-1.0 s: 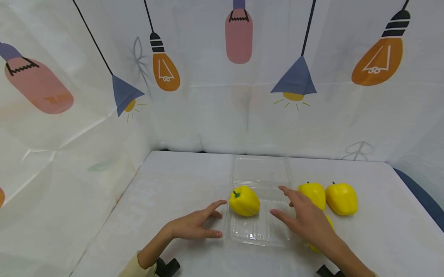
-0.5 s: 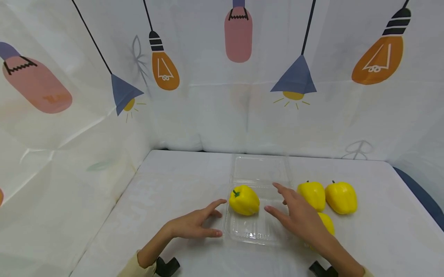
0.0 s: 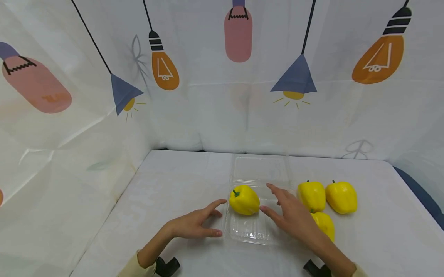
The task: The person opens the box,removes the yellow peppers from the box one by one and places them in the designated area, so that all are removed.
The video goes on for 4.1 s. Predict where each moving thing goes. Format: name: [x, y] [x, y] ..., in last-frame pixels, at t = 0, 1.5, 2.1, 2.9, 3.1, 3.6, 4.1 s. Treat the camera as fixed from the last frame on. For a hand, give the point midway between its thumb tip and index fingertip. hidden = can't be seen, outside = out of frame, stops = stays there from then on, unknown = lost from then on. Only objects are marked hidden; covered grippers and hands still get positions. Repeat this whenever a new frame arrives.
right hand: [266, 199] [252, 199] [249, 200] [247, 202] [247, 202] [249, 204] [253, 206]

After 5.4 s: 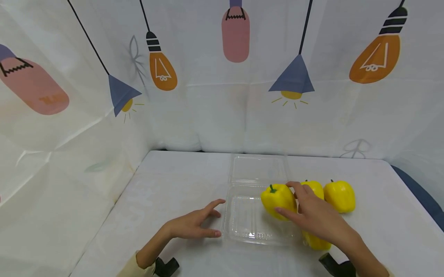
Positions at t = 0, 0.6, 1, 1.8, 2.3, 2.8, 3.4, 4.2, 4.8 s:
yellow bell pepper: [278, 202] [295, 202] [306, 201] [328, 202] [338, 206] [346, 211] [352, 220] [351, 225] [350, 229]
right hand: [283, 199] [301, 200] [313, 199] [336, 197] [348, 200] [356, 207] [361, 218] [361, 225] [358, 228]

